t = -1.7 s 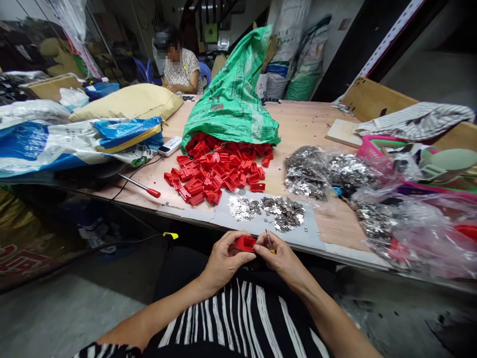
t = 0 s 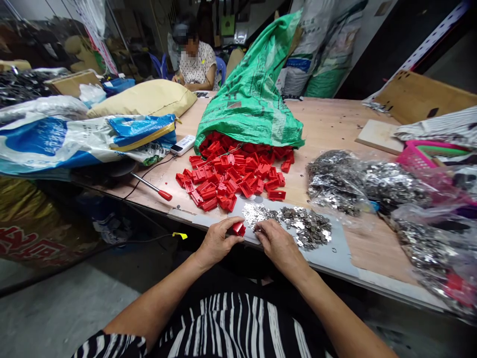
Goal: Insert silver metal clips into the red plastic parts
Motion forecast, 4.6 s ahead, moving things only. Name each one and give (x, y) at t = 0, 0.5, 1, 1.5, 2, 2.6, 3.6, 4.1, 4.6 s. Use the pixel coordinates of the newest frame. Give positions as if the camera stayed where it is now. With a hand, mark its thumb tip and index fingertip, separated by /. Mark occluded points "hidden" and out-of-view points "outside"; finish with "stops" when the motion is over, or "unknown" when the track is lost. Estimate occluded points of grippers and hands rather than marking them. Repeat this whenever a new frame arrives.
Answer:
red plastic part: (238, 229) (238, 229) (240, 228) (241, 228) (240, 228) (239, 227) (255, 242) (261, 252) (259, 263)
small yellow-handled metal pick tool: hidden hidden hidden hidden hidden hidden (275, 242) (281, 249) (279, 258)
left hand: (244, 238)/(247, 220) (245, 238)/(244, 223) (245, 237)/(248, 216) (243, 235)/(248, 216) (241, 235)/(246, 216) (239, 234)/(247, 216) (262, 249)/(263, 229) (269, 259)/(271, 244) (269, 275)/(270, 258)
right hand: (259, 232)/(253, 230) (258, 231)/(255, 232) (265, 238)/(253, 231) (252, 239)/(243, 235) (250, 239)/(242, 235) (250, 237)/(242, 236) (265, 240)/(266, 243) (268, 248)/(276, 250) (270, 262)/(268, 259)

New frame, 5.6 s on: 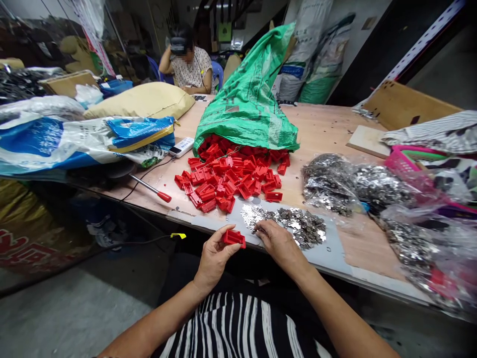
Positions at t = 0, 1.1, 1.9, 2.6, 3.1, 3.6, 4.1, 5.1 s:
red plastic part: (234, 239) (237, 242) (243, 250) (240, 237) (242, 231) (241, 231) (242, 233) (249, 242)
small yellow-handled metal pick tool: hidden (265, 227) (264, 241) (262, 237) (256, 239) (254, 241) (251, 240) (264, 243)
left hand: (240, 244)/(235, 226) (245, 248)/(239, 234) (250, 254)/(253, 240) (248, 244)/(244, 231) (247, 239)/(252, 224) (246, 238)/(251, 224) (248, 239)/(251, 226) (245, 232)/(249, 235)
right hand: (259, 232)/(255, 230) (258, 229)/(257, 230) (249, 238)/(257, 246) (261, 241)/(253, 234) (257, 239)/(250, 238) (259, 240)/(251, 240) (256, 239)/(251, 241) (262, 247)/(249, 233)

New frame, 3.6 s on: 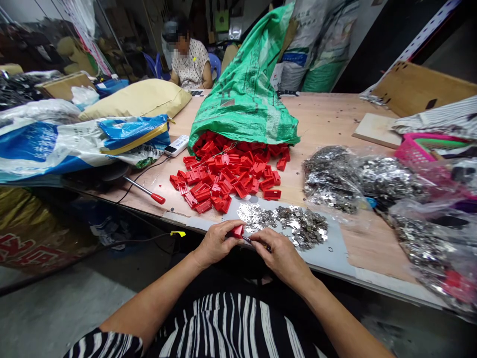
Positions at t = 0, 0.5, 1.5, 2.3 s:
red plastic part: (237, 232) (238, 233) (243, 244) (239, 258)
small yellow-handled metal pick tool: (250, 242) (247, 240) (259, 245) (297, 238)
left hand: (242, 239)/(247, 224) (244, 240)/(247, 227) (238, 234)/(243, 237) (242, 254)/(239, 253)
right hand: (255, 241)/(248, 241) (253, 240)/(247, 241) (256, 250)/(244, 234) (291, 238)/(287, 234)

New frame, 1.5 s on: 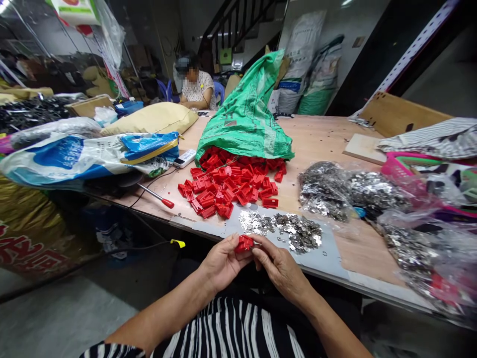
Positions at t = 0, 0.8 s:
red plastic part: (244, 244) (240, 262)
small yellow-handled metal pick tool: (258, 245) (293, 242)
left hand: (240, 234)/(244, 238) (243, 259)/(240, 258)
right hand: (255, 248)/(245, 235) (288, 242)/(285, 239)

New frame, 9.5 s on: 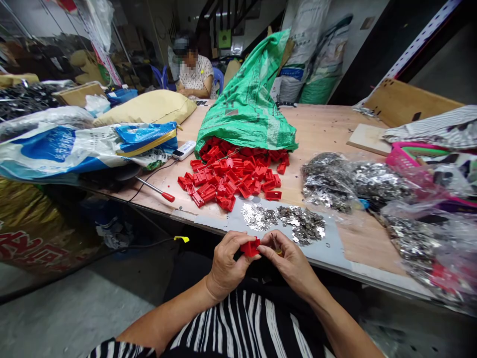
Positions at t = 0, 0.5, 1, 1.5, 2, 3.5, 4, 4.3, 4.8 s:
red plastic part: (250, 248) (258, 261) (260, 263) (242, 238) (240, 236) (253, 241) (252, 248) (240, 229) (241, 229)
small yellow-handled metal pick tool: (277, 248) (278, 258) (279, 259) (271, 230) (271, 229) (277, 248) (277, 248) (261, 234) (254, 238)
left hand: (259, 252)/(257, 238) (269, 269)/(265, 254) (269, 276)/(264, 257) (249, 243)/(241, 231) (248, 242)/(241, 230) (256, 246)/(253, 226) (257, 257)/(254, 237) (247, 238)/(247, 221) (247, 237)/(250, 222)
right hand: (260, 243)/(264, 246) (266, 258)/(267, 257) (270, 265)/(265, 258) (269, 230)/(263, 226) (270, 228)/(268, 229) (263, 250)/(262, 247) (260, 252)/(266, 250) (263, 239)/(253, 232) (257, 238)/(250, 237)

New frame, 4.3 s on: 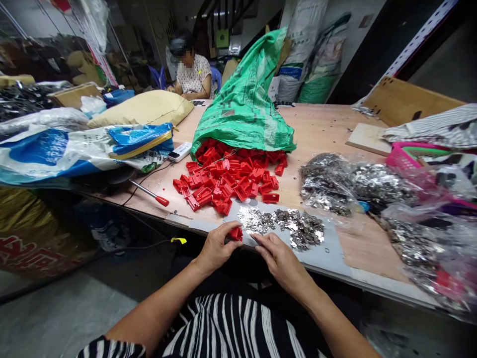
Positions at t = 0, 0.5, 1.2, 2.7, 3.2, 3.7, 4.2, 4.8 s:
red plastic part: (236, 234) (237, 234) (237, 236) (244, 259) hidden hidden hidden hidden
small yellow-handled metal pick tool: (257, 240) (251, 243) (248, 243) (262, 252) (283, 230) (282, 231) (294, 241) (288, 238)
left hand: (243, 243)/(243, 226) (243, 242)/(246, 227) (244, 244)/(245, 230) (243, 250)/(243, 253) (235, 258)/(235, 249) (241, 255)/(241, 254) (219, 221)/(215, 212) (216, 212)/(218, 208)
right hand: (260, 245)/(250, 237) (253, 244)/(247, 242) (251, 245)/(246, 245) (266, 250)/(256, 247) (284, 232)/(279, 226) (280, 229)/(279, 231) (291, 241)/(288, 239) (284, 238)/(283, 239)

